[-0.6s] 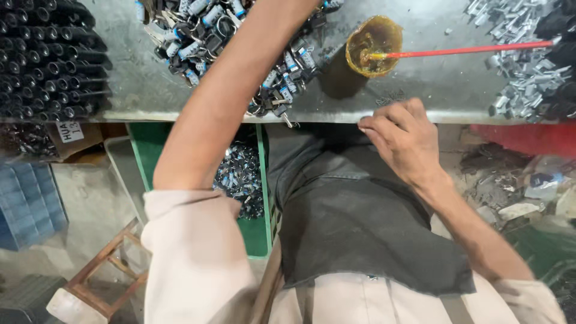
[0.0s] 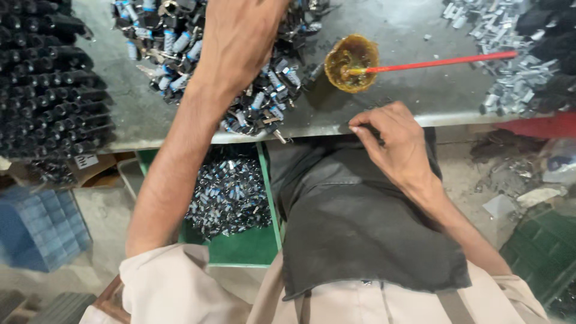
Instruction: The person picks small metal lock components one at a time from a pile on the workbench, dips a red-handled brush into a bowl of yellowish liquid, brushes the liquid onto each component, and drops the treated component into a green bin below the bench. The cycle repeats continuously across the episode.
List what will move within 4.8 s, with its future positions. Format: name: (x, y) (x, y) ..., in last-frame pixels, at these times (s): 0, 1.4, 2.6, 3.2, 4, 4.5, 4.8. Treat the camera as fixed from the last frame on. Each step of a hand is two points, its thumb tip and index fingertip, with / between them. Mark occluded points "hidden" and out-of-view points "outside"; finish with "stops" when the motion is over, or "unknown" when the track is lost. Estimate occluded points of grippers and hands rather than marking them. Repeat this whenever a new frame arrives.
red-handled brush: (432, 63) (432, 63) (432, 63) (432, 63) (446, 79) (429, 76) (429, 76)
grey lock cylinder with key: hidden (327, 148) (335, 136) (341, 142) (335, 91) (274, 188) hidden
right hand: (356, 129)/(357, 123) (355, 158)/(360, 151) (343, 145)/(350, 138) (347, 149)/(356, 138) (470, 78)/(470, 76) (359, 142)/(354, 114) (354, 141)/(345, 110)

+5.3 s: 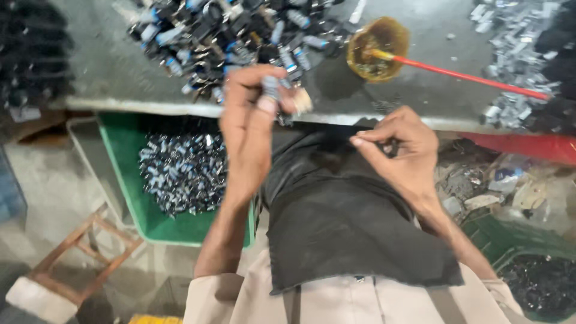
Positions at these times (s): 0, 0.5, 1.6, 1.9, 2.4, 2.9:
red-handled brush: (457, 75) (457, 75) (457, 75) (457, 75) (472, 83) (460, 83)
grey lock cylinder with key: (272, 88) (324, 129) (332, 135) (339, 148) (349, 71) (310, 160)
left hand: (280, 97)/(286, 83) (321, 136)/(329, 121) (325, 141)/(338, 126) (328, 144)/(347, 134) (332, 80)/(346, 76) (289, 157)/(304, 139)
right hand: (356, 140)/(364, 135) (336, 139)/(341, 134) (342, 143)/(348, 135) (349, 148)/(365, 122) (469, 84)/(472, 77) (418, 106)/(419, 94)

